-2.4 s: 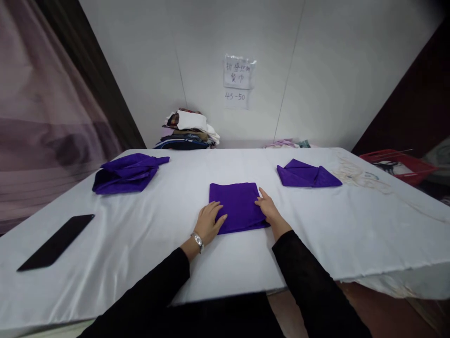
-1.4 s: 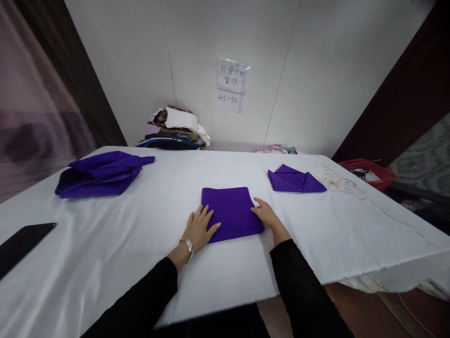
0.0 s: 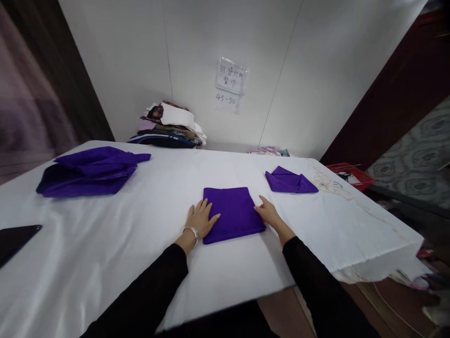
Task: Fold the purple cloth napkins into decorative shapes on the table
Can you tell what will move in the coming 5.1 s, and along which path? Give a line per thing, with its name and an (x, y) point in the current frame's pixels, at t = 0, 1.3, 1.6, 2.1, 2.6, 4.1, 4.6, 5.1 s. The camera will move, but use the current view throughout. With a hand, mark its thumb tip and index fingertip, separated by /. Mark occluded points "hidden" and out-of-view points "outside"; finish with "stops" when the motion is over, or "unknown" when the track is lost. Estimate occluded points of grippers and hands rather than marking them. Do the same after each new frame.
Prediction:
left hand: (219, 214)/(212, 204) (232, 266)/(226, 236) (233, 267)/(226, 235) (232, 270)/(226, 235) (233, 266)/(225, 234) (209, 189)/(199, 184) (219, 237)/(213, 217) (235, 247)/(231, 224)
right hand: (255, 207)/(259, 196) (204, 238)/(197, 219) (191, 217)/(188, 202) (190, 189)/(194, 179) (209, 224)/(210, 207) unknown

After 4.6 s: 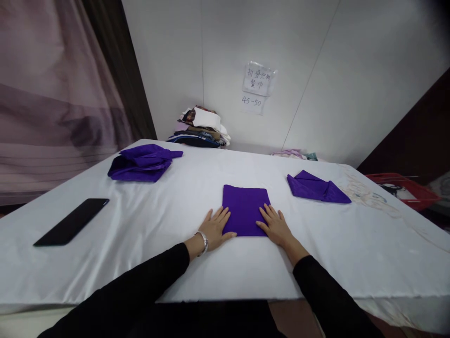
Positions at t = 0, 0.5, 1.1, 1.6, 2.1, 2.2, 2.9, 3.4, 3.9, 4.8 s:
left hand: (235, 231)/(231, 212) (250, 243)/(247, 221) (250, 243)/(247, 220) (249, 243)/(246, 220) (248, 243)/(246, 221) (248, 243)/(246, 221) (249, 241)/(247, 219) (237, 231)/(244, 231) (239, 235)/(243, 224) (269, 263)/(261, 230)

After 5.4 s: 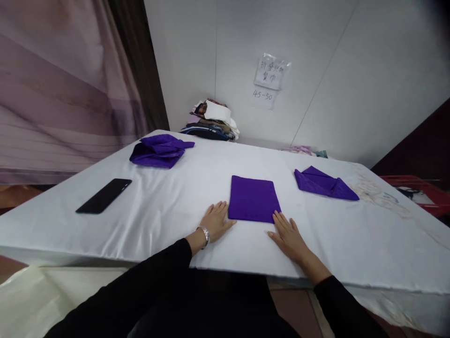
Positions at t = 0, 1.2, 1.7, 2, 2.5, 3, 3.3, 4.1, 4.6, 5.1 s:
purple cloth napkin: (254, 198) (236, 200) (231, 199) (233, 199) (238, 196) (237, 193) (238, 189) (231, 189) (227, 189) (227, 189)
left hand: (236, 221)/(231, 206) (209, 191)/(209, 183) (210, 180)/(212, 173) (220, 174)/(221, 167) (226, 223)/(237, 214) (234, 213)/(239, 216) (233, 209)/(239, 209) (216, 201)/(214, 188) (206, 204)/(207, 191) (203, 202)/(206, 193)
right hand: (269, 233)/(272, 215) (244, 184)/(239, 175) (241, 178)/(237, 177) (258, 187)/(256, 188) (269, 197)/(265, 188) (266, 226)/(256, 211) (256, 221)/(249, 205) (235, 183)/(235, 181) (233, 181)/(234, 177) (235, 181)/(236, 176)

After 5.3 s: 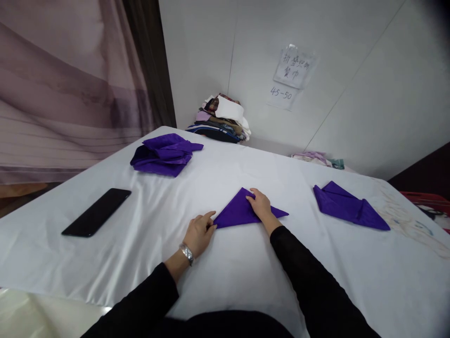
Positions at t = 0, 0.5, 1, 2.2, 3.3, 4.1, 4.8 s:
left hand: (213, 225)/(217, 214) (211, 224)/(215, 215) (252, 213)/(252, 202) (251, 214)/(246, 201) (220, 214)/(215, 201) (209, 228)/(211, 229) (205, 228)/(207, 230)
right hand: (248, 196)/(249, 190) (248, 196)/(250, 188) (249, 194)/(251, 187) (279, 192)/(277, 188) (239, 214)/(240, 200) (239, 218)/(239, 204) (235, 219)/(237, 204)

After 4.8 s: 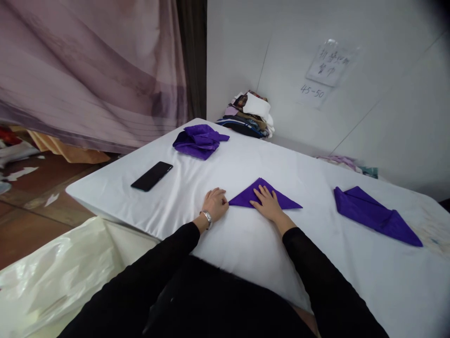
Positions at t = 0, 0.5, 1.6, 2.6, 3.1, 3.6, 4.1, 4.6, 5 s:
left hand: (225, 203)/(227, 205) (262, 211)/(260, 194) (261, 210)/(254, 194) (260, 211)/(255, 194) (262, 211)/(254, 193) (261, 212)/(255, 195) (229, 209)/(228, 203) (231, 206)/(230, 209) (230, 205)/(230, 209)
right hand: (251, 201)/(254, 189) (252, 201)/(253, 189) (266, 183)/(264, 185) (249, 192)/(249, 182) (278, 190)/(280, 182) (256, 195)/(257, 184) stops

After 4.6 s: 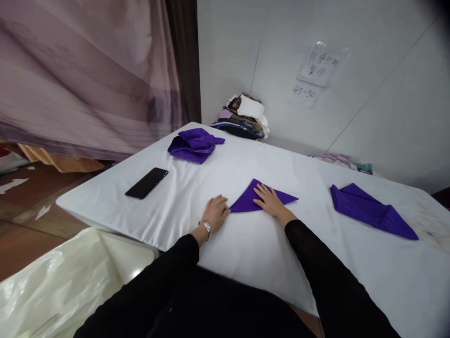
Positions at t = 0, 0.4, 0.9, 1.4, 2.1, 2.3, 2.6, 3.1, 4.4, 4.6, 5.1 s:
purple cloth napkin: (256, 198) (256, 197) (256, 198) (258, 195) (258, 195) (258, 195) (259, 194) (261, 203) (257, 217) (258, 218) (268, 209)
left hand: (228, 209)/(228, 212) (227, 209)/(228, 212) (228, 205)/(233, 203) (258, 213)/(252, 196) (258, 212)/(252, 196) (258, 212)/(252, 196) (250, 211)/(252, 197) (261, 223)/(254, 212) (243, 198)/(247, 190) (244, 201)/(253, 203) (251, 201)/(252, 199)

